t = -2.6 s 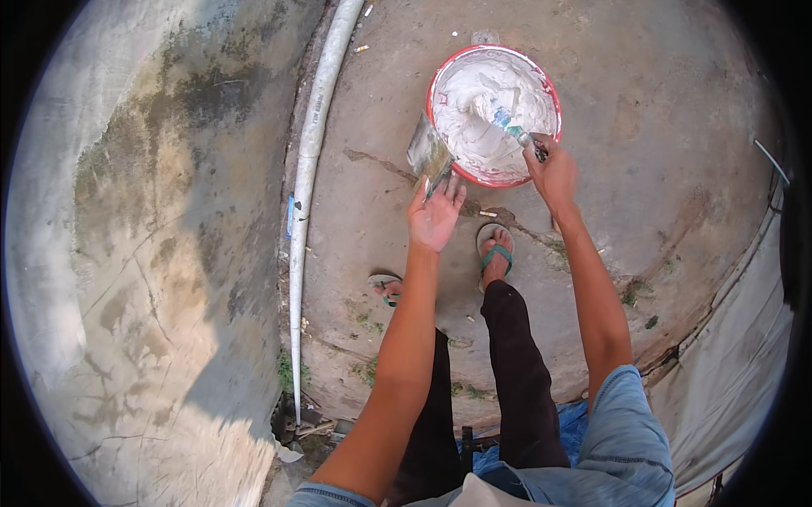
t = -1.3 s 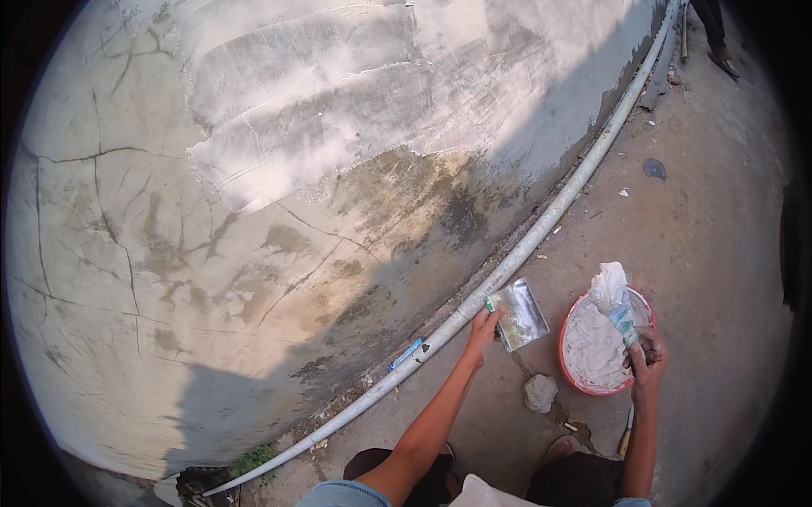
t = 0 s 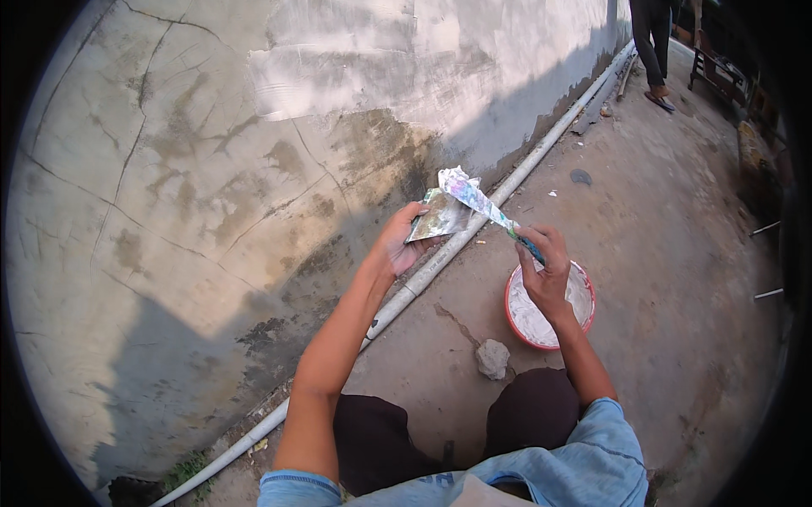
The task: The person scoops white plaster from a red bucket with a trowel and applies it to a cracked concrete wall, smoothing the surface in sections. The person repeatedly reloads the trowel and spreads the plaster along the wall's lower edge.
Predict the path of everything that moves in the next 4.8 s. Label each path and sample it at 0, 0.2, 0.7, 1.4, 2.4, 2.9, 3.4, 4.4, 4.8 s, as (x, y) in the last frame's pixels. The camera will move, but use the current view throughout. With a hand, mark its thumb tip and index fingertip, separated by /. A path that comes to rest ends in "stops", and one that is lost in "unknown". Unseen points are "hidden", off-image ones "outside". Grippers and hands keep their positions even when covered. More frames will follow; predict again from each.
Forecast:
wide rectangular metal plastering scraper: (440, 215) (436, 212) (412, 187) (427, 209) (452, 187) (437, 160) (369, 194) (397, 199) (468, 166)
green-handled putty knife: (495, 215) (501, 219) (540, 254) (573, 343) stops
left hand: (425, 202)/(434, 206) (422, 198)/(433, 199) (389, 181)/(399, 169) (417, 221)/(417, 211) (408, 266)/(410, 260) (358, 271)/(359, 267) (371, 274)/(371, 273) (334, 270)/(334, 267) (334, 272)/(334, 270)
right hand: (519, 246)/(520, 229) (523, 251)/(523, 235) (553, 290)/(558, 270) (531, 305)/(542, 276) (461, 187)/(455, 182) (433, 170)/(445, 167) (365, 220)/(371, 192) (403, 203)/(404, 192) (468, 169)/(473, 167)

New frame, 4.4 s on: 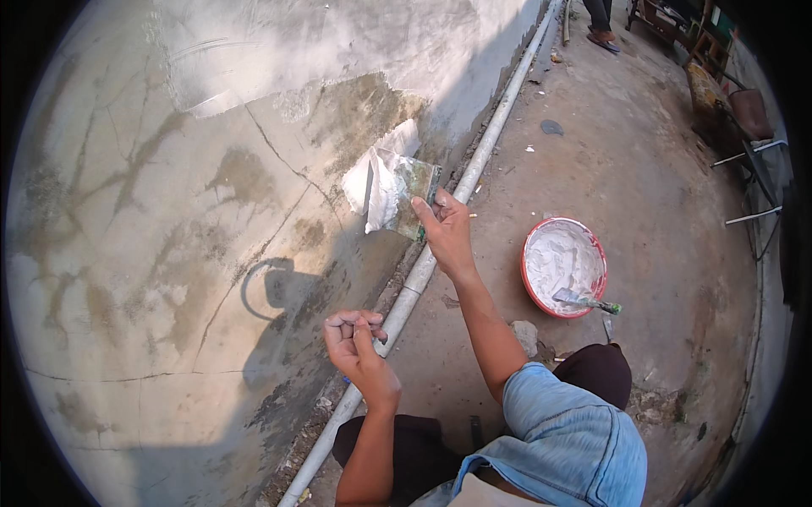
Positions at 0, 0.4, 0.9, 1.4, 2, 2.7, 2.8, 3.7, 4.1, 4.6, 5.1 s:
wide rectangular metal plastering scraper: (402, 194) (457, 134) (419, 187) (467, 107) (453, 141) (347, 203) (426, 148) (421, 149) (458, 158) (456, 114) (375, 197)
left hand: (357, 317)/(356, 314) (355, 318)/(354, 316) (366, 313)/(363, 310) (378, 307)/(377, 305) (383, 313)/(382, 309) (369, 313)/(371, 313) (361, 312)/(361, 312) (351, 312)/(352, 311) (347, 321)/(346, 321) (358, 322)/(357, 321) (364, 318)/(365, 317)
right hand: (413, 199)/(409, 183) (459, 139)/(461, 135) (431, 185)/(428, 176) (474, 112)/(477, 103) (462, 133)/(456, 134) (368, 213)/(369, 176) (435, 169)/(435, 152) (429, 166)/(426, 156) (459, 162)/(463, 157) (450, 131)/(454, 121) (383, 215)/(384, 199)

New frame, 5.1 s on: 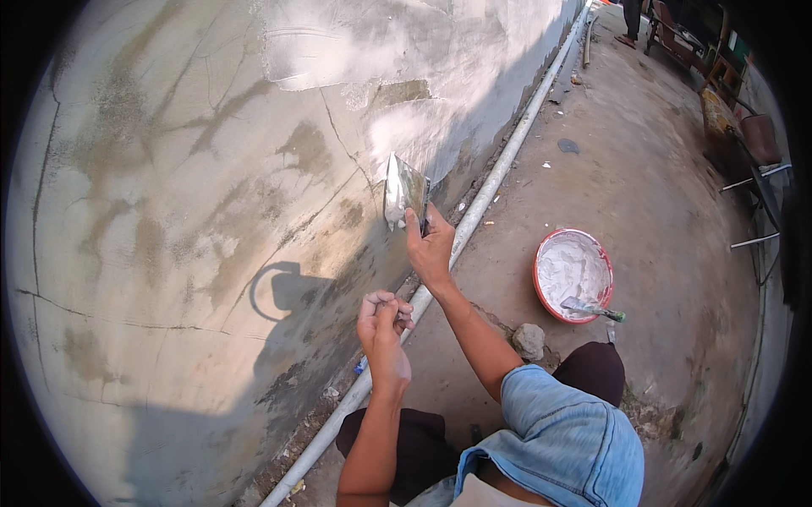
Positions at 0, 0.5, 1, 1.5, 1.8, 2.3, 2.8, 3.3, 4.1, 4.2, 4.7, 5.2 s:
wide rectangular metal plastering scraper: (406, 193) (451, 80) (444, 117) (369, 144) (472, 90) (304, 134) (481, 99) (293, 123) (487, 155) (495, 146) (487, 152) (496, 161)
left hand: (390, 299)/(391, 298) (378, 299)/(380, 298) (382, 298)/(379, 296) (376, 297)/(378, 298) (388, 294)/(386, 292) (377, 294)/(377, 293) (374, 301)/(370, 298) (366, 299)/(365, 296) (371, 305)/(368, 304) (376, 302)/(373, 302) unknown
right hand: (412, 209)/(413, 195) (447, 103)/(451, 84) (451, 149)/(451, 127) (378, 179)/(380, 138) (473, 110)/(473, 91) (331, 193)/(317, 141) (487, 114)/(492, 100) (317, 188)/(309, 133) (482, 163)/(494, 154) (486, 158)/(500, 147) (482, 159)/(490, 147) (485, 166)/(493, 160)

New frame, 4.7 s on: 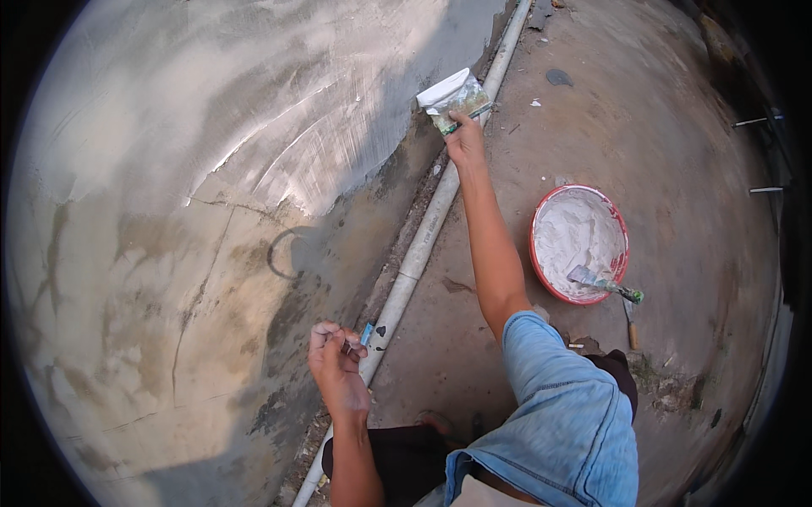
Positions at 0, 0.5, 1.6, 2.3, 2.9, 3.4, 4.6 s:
wide rectangular metal plastering scraper: (454, 101) (468, 110) (459, 98) (487, 114) (401, 140) (420, 128) (431, 88)
right hand: (448, 111)/(457, 94) (455, 118)/(465, 109) (457, 105)/(461, 93) (485, 116)/(487, 110) (405, 171)/(410, 136) (425, 159)/(419, 131) (428, 112)/(433, 82)

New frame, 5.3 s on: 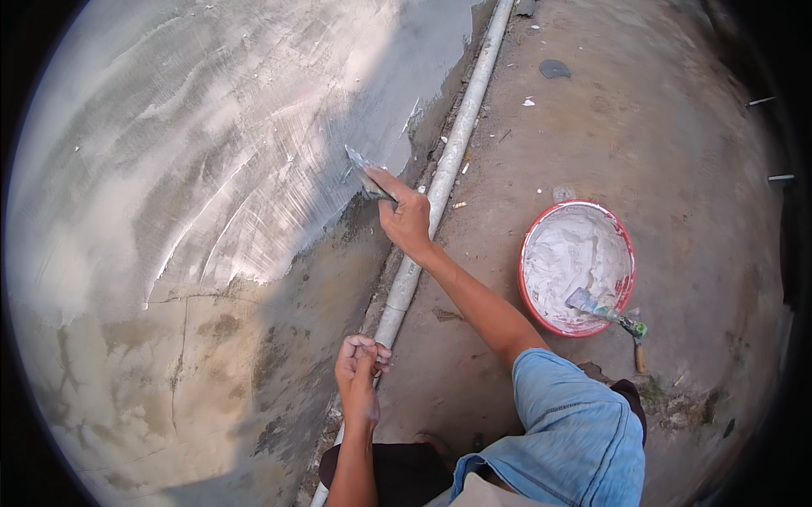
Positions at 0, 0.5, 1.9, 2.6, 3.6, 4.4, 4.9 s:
wide rectangular metal plastering scraper: (365, 171) (429, 106) (410, 145) (388, 156) (293, 366) (386, 258) (296, 335)
left hand: (370, 345)/(372, 343) (365, 355)/(366, 353) (328, 403)/(327, 403) (321, 414)/(319, 413) (323, 446)/(322, 442) (317, 449)/(317, 444) (324, 447)/(324, 444)
right hand: (389, 199)/(370, 172) (431, 125)/(431, 108) (416, 168)/(411, 141) (395, 179)/(391, 150) (314, 375)/(288, 362) (390, 275)/(403, 257) (311, 352)/(291, 327)

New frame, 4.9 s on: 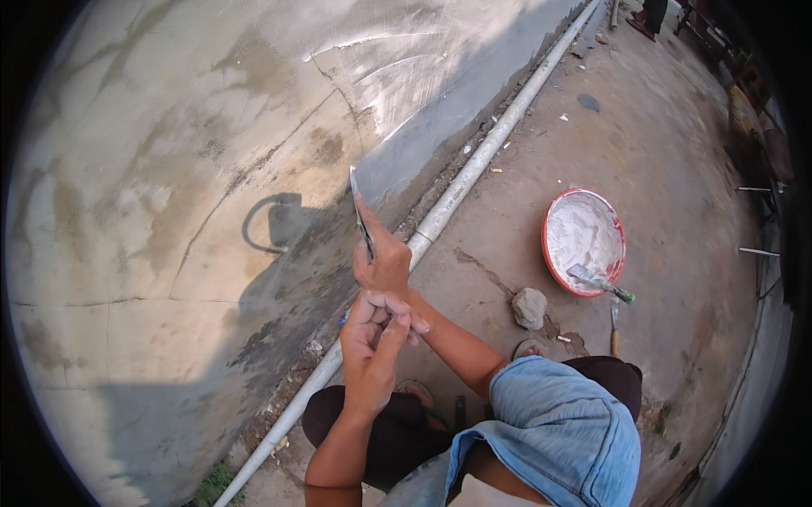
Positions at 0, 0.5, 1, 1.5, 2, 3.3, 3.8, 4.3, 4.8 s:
wide rectangular metal plastering scraper: (360, 209) (478, 112) (282, 213) (260, 204) (462, 146) (487, 89) (197, 151) (379, 128) (470, 153)
left hand: (405, 313)/(401, 311) (398, 320)/(397, 318) (397, 370)/(396, 367) (323, 403)/(317, 401) (375, 392)/(373, 387) (426, 434)/(419, 435) (424, 417)/(418, 415) (401, 421)/(396, 427) (389, 424)/(385, 428)
right hand: (364, 235)/(361, 197) (484, 116)/(489, 109) (320, 243)/(299, 208) (256, 249)/(247, 207) (471, 148)/(478, 138) (494, 99)/(503, 86) (224, 218)/(188, 165) (370, 152)/(386, 129) (477, 164)/(490, 155)

